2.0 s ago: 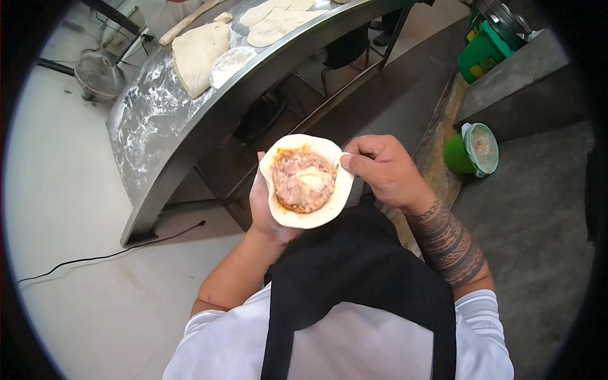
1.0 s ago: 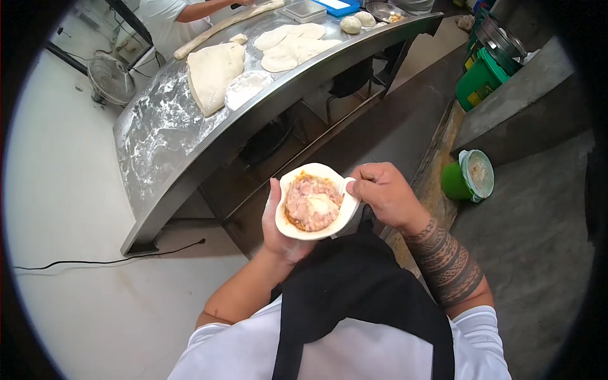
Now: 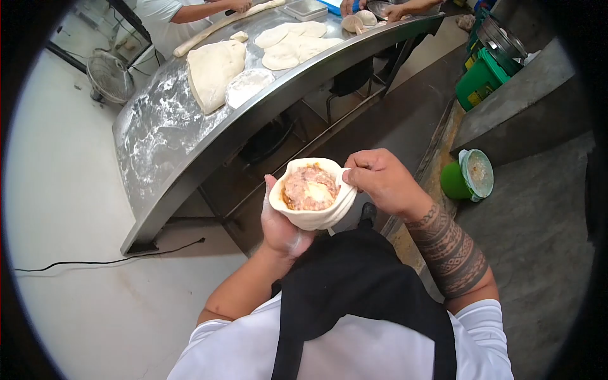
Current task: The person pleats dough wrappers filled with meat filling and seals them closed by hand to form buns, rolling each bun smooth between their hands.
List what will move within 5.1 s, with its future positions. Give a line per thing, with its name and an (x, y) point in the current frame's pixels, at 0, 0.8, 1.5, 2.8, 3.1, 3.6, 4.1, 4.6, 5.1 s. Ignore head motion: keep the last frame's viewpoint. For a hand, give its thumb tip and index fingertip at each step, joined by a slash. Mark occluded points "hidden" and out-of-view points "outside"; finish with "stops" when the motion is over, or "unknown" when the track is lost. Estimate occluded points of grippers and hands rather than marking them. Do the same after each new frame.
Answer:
pleated meat-filled dough bun: (313, 194) (310, 200) (314, 201) (323, 189) (326, 194) (332, 199) (330, 192) (319, 188) (324, 191)
left hand: (265, 176)/(311, 165) (264, 173)/(313, 168) (266, 173)/(316, 167) (269, 165)/(325, 160) (276, 162)/(332, 164) (283, 165)/(338, 167) (276, 155)/(334, 158) (268, 168)/(319, 159) (275, 162)/(331, 159)
right hand: (345, 178)/(348, 187) (340, 180)/(346, 187) (342, 182)/(347, 185) (345, 174)/(354, 177) (350, 174)/(356, 176) (355, 179)/(363, 180) (352, 173)/(359, 176) (342, 171)/(347, 172) (348, 173)/(353, 174)

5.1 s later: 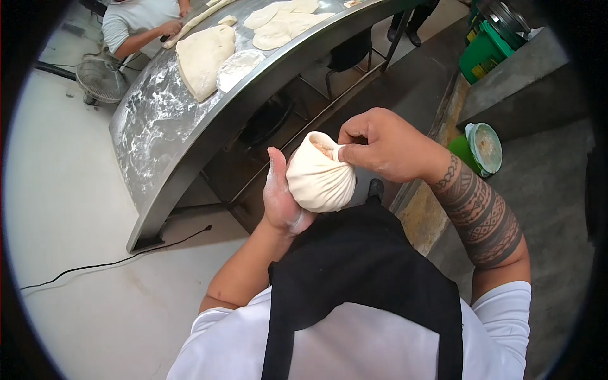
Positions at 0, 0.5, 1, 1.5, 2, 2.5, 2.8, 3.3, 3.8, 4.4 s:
pleated meat-filled dough bun: (320, 174) (325, 174) (347, 163) (385, 143) (417, 116) (416, 115) (413, 118) (392, 124) (337, 168) (298, 195)
left hand: (265, 147)/(328, 138) (269, 151)/(326, 138) (288, 133)/(353, 127) (328, 112)/(384, 112) (368, 89)/(407, 89) (365, 99)/(397, 90) (360, 99)/(394, 93) (310, 108)/(375, 88) (260, 135)/(340, 113) (242, 145)/(321, 134)
right hand: (345, 154)/(351, 154) (349, 154)/(357, 151) (373, 142)/(379, 145) (412, 123)/(413, 124) (437, 97)/(434, 99) (433, 94)/(430, 95) (433, 92)/(429, 96) (421, 92)/(419, 84) (376, 146)/(377, 127) (334, 197)/(316, 178)

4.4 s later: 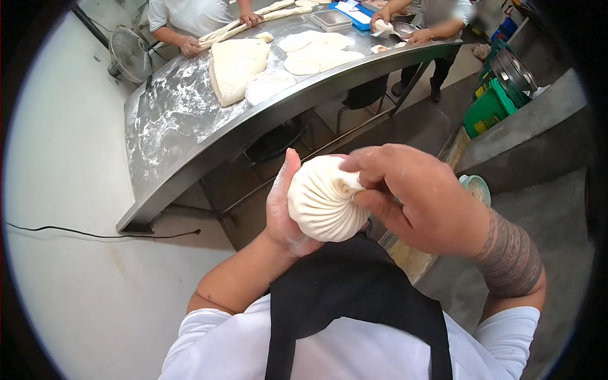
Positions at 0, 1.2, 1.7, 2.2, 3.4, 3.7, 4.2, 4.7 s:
pleated meat-filled dough bun: (329, 199) (415, 160) (442, 152) (465, 140) (445, 128) (441, 131) (438, 135) (470, 106)
left hand: (282, 151)/(351, 157) (356, 122)/(416, 124) (405, 109)/(451, 125) (426, 106)/(457, 116) (406, 117)/(423, 107) (402, 118)/(421, 109) (403, 114)/(434, 107) (441, 88)/(446, 82)
right hand: (362, 201)/(356, 182) (439, 149)/(446, 136) (490, 130)/(492, 113) (482, 150)/(483, 137) (460, 129)/(465, 120) (456, 131)/(459, 121) (503, 118)/(471, 86) (501, 101)/(463, 77)

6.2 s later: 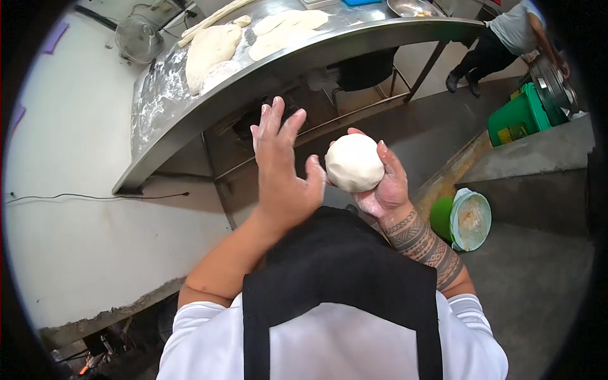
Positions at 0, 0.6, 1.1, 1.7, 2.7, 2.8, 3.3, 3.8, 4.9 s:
pleated meat-filled dough bun: (354, 163) (349, 166) (389, 193) (421, 155) (375, 14) stops
round dough wrapper with meat filling: (357, 25) (357, 25) (357, 25) (357, 25) (357, 25) (357, 25) (365, 30) (363, 29) (287, 117)
left hand: (310, 159)/(301, 110) (297, 193)/(272, 140) (327, 198)/(329, 169) (340, 90)/(344, 79) (292, 25)/(294, 26) (304, 24)/(306, 25) (355, 18)/(358, 28) (349, 16)/(356, 25) (271, 106)/(294, 94)
right hand: (386, 140)/(349, 131) (380, 142)/(339, 134) (423, 175)/(385, 163) (455, 139)/(421, 120) (370, 7)/(378, 2) (372, 2)/outside (383, 21)/(387, 27) (371, 20)/(373, 27) (333, 154)/(330, 153)

